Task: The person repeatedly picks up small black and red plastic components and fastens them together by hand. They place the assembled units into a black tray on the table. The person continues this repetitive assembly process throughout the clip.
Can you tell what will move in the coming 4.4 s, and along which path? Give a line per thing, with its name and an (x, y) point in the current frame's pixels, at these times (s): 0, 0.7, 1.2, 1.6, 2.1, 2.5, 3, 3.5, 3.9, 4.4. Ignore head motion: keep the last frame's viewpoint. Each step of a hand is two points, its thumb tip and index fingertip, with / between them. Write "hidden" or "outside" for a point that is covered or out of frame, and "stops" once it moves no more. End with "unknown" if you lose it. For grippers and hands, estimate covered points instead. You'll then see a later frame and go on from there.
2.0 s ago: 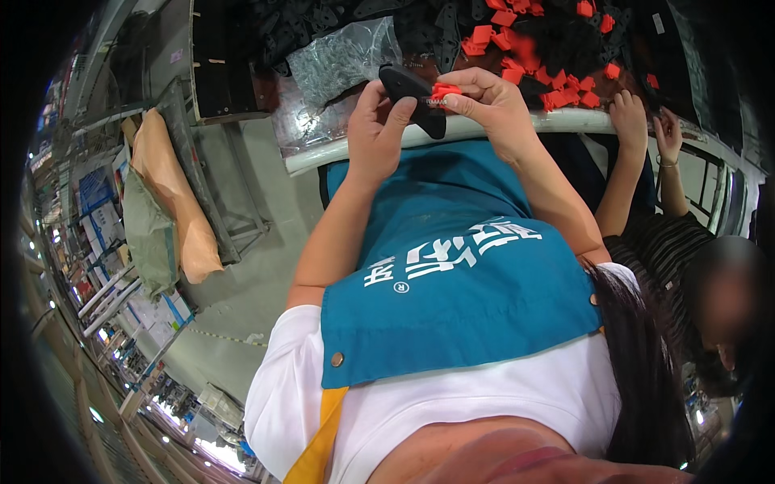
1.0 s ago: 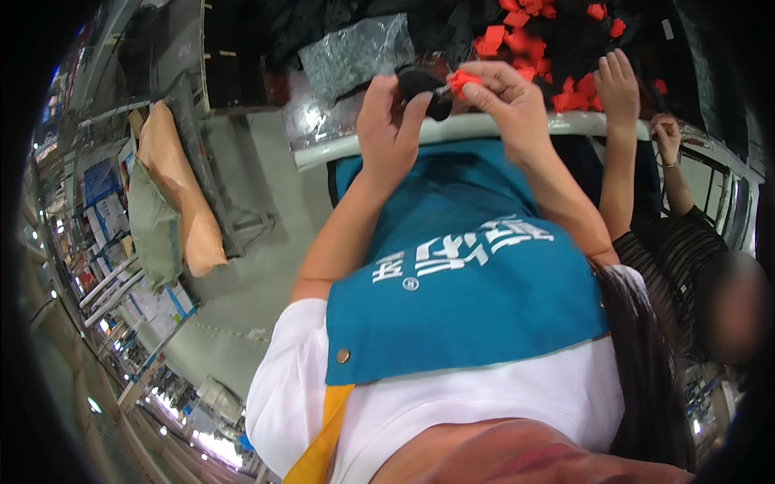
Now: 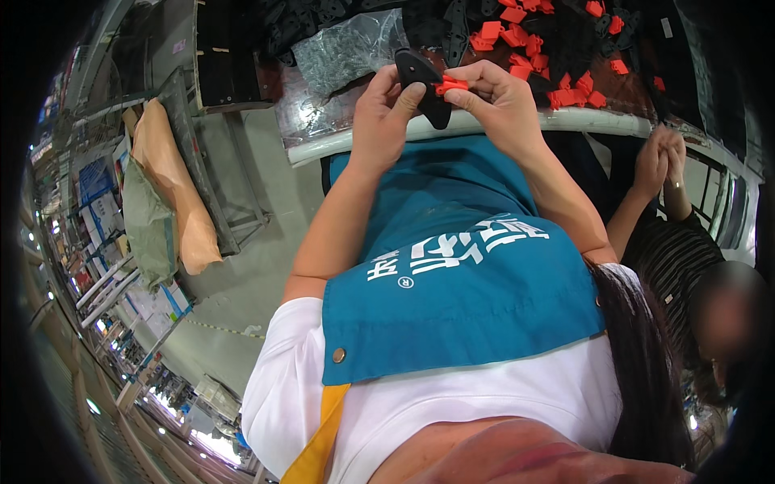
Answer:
black plastic plate: (424, 86) (427, 85) (440, 87) (461, 97) (505, 84) (503, 80) hidden hidden hidden hidden
red plastic clip: (452, 86) (446, 90) (461, 77) (474, 96) (517, 74) (514, 72) hidden hidden hidden hidden
black plastic plate: hidden hidden hidden hidden hidden hidden (450, 52) (421, 87) (377, 82) (385, 108)
left hand: (421, 85)/(421, 70) (426, 88)/(427, 70) (429, 83)/(429, 74) (442, 100)/(442, 91) (427, 97)/(430, 87) (429, 98)/(432, 89) (405, 93)/(409, 85) (410, 82)/(424, 74) (379, 87)/(381, 71) (382, 96)/(390, 81)
right hand: (450, 93)/(447, 77) (439, 97)/(442, 71) (440, 104)/(466, 58) (460, 118)/(478, 82) (517, 99)/(516, 57) (504, 90)/(515, 52) (464, 46)/(447, 32) (446, 99)/(424, 77) (454, 64)/(452, 51) (447, 63)/(448, 60)

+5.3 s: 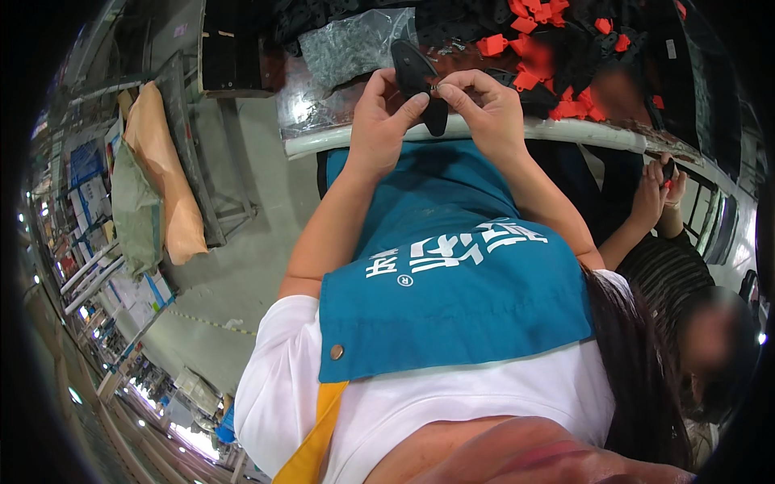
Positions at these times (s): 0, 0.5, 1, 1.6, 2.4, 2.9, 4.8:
black plastic plate: (419, 85) (393, 77) (409, 76) (405, 77) (409, 77) (418, 86) (453, 105)
small metal spring: (434, 88) (411, 70) (427, 70) (423, 70) (429, 76) hidden hidden
red plastic clip: (490, 46) (489, 46) (470, 54) (455, 72) (451, 77) (448, 82) (468, 102)
left hand: (423, 97)/(413, 78) (397, 84)/(388, 72) (411, 79)/(404, 68) (406, 77)/(399, 68) (418, 85)/(404, 74) (426, 95)/(416, 78) (465, 113)/(474, 108)
right hand: (444, 90)/(442, 86) (493, 48)/(489, 34) (467, 69)/(475, 55) (464, 80)/(459, 68) (461, 86)/(450, 65) (452, 83)/(448, 69) (474, 121)/(477, 88)

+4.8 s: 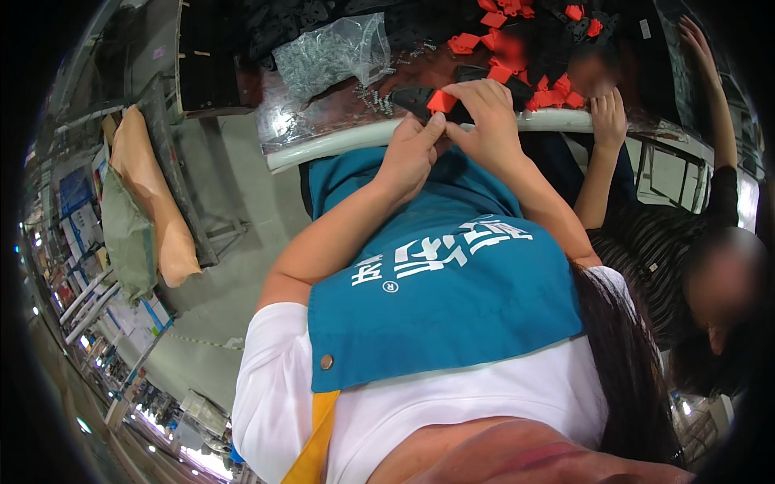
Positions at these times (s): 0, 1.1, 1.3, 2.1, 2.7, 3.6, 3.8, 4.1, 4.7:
black plastic plate: (427, 105) (462, 101) stops
red plastic clip: (442, 102) (471, 96) stops
clear bag of springs: (332, 56) (332, 56) (332, 56) (314, 61) (315, 65) (329, 63) (338, 60) (327, 56) (298, 72)
left hand: (440, 112)/(448, 106) (404, 100)/(406, 88) (379, 98)/(381, 85) (333, 93)/(338, 86) (316, 91)/(301, 56) (326, 87)/(306, 59) (330, 88)/(311, 59) (319, 83)/(296, 57) (275, 105)/(257, 78)
right hand: (449, 119)/(450, 87) (464, 56)/(466, 48) (409, 78)/(413, 70) (420, 160)/(422, 155) (418, 168)/(419, 162) (416, 167)/(418, 163) (418, 166)/(420, 162) (416, 167)/(418, 162) (430, 119)/(431, 116)

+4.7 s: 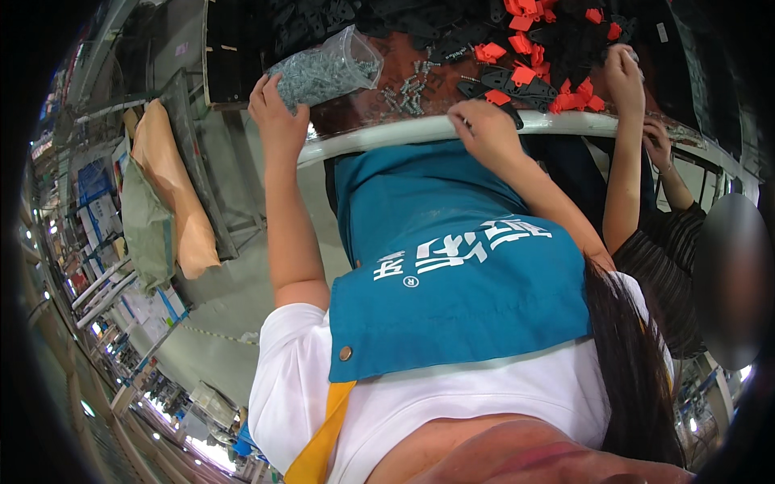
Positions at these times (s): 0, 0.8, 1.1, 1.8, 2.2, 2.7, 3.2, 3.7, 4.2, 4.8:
black plastic plate: hidden hidden hidden (429, 62) (434, 94) (430, 88) (435, 86) (386, 88) (402, 83) (416, 78)
small metal spring: hidden (457, 52) (459, 58) (464, 71) (457, 75) (444, 90) (447, 90) (406, 82) (420, 75) (433, 79)
red plastic clip: hidden hidden hidden hidden hidden hidden hidden hidden (473, 42) (450, 75)
left hand: (301, 101)/(284, 74) (416, 85)/(420, 71) (453, 49)/(447, 30) (418, 65)/(418, 56) (416, 94)/(426, 80) (427, 93)/(413, 64) (432, 96)/(421, 73) (388, 90)/(374, 77) (400, 83)/(389, 68) (417, 84)/(403, 69)
right hand: (455, 119)/(456, 116) (466, 59)/(469, 50) (505, 40)/(507, 33) (469, 68)/(469, 64) (470, 75)/(464, 78) (455, 91)/(454, 89) (454, 89)/(455, 87) (500, 43)/(486, 36) (470, 53)/(481, 39) (459, 81)/(451, 70)

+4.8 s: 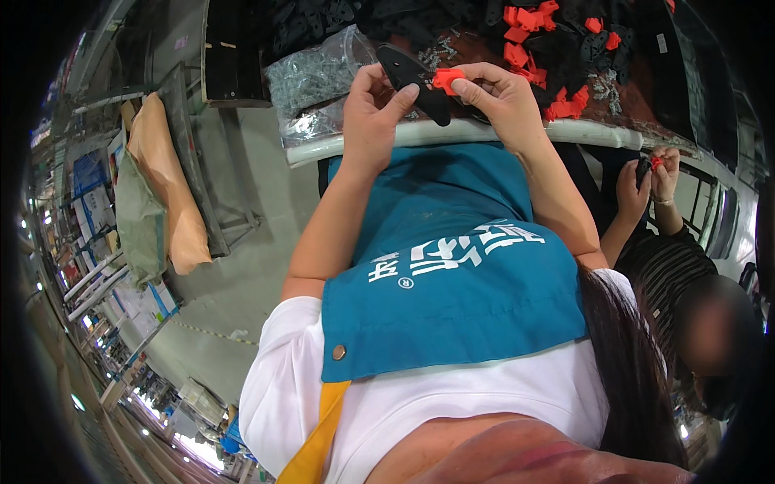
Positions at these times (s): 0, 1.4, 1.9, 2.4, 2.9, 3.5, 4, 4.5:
black plastic plate: (413, 82) (440, 135) (477, 110) (478, 109) (478, 109) hidden hidden hidden
red plastic clip: (447, 80) (454, 131) (491, 108) (489, 104) (489, 104) hidden hidden hidden
black plastic plate: hidden hidden hidden hidden hidden (410, 75) (360, 110) (374, 108)
left hand: (413, 88)/(400, 72) (439, 137)/(436, 132) (438, 124)/(439, 116) (439, 126)/(442, 120) (416, 114)/(420, 109) (392, 86)/(398, 73) (354, 106)/(358, 98) (370, 106)/(374, 97)
right hand: (456, 86)/(449, 75) (450, 157)/(460, 118) (488, 133)/(499, 107) (510, 39)/(518, 33) (417, 46)/(433, 27) (456, 81)/(443, 92) (447, 70)/(447, 67) (433, 76)/(428, 75)

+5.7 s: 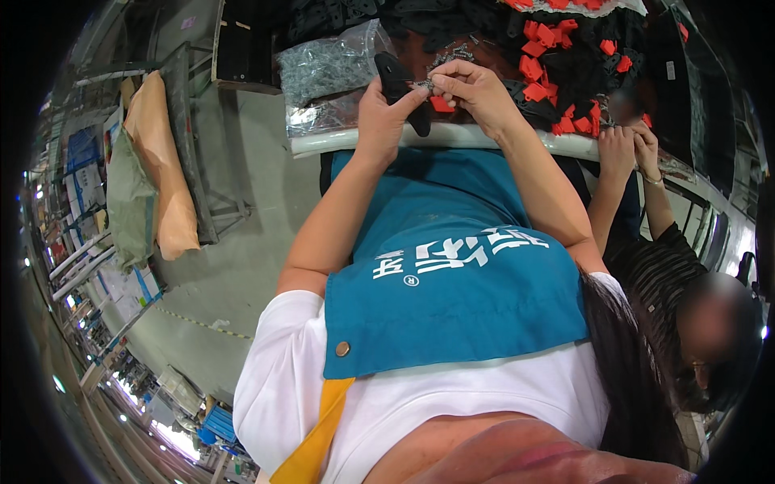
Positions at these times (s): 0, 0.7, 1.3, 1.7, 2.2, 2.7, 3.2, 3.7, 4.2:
black plastic plate: (401, 91) (402, 78) (409, 74) (416, 83) (422, 84) (431, 83) (425, 88) stops
small metal spring: (426, 85) (427, 77) (436, 79) (438, 87) (436, 77) stops
red plastic clip: hidden hidden hidden hidden hidden hidden (543, 44) (493, 59) (465, 74)
left hand: (420, 90)/(410, 82) (423, 77)/(412, 70) (429, 83)/(413, 73) (436, 90)/(427, 78) (409, 67)/(423, 69) (429, 82)/(431, 75) (418, 75)/(425, 75) (419, 72)/(426, 72) (422, 75)/(425, 68)
right hand: (436, 80)/(432, 77) (454, 60)/(445, 74) (465, 64)/(456, 74) (444, 73)/(449, 80) (447, 79)/(444, 75) (449, 86)/(448, 81) (537, 44)/(554, 41) (498, 68)/(493, 54) (465, 82)/(465, 63)

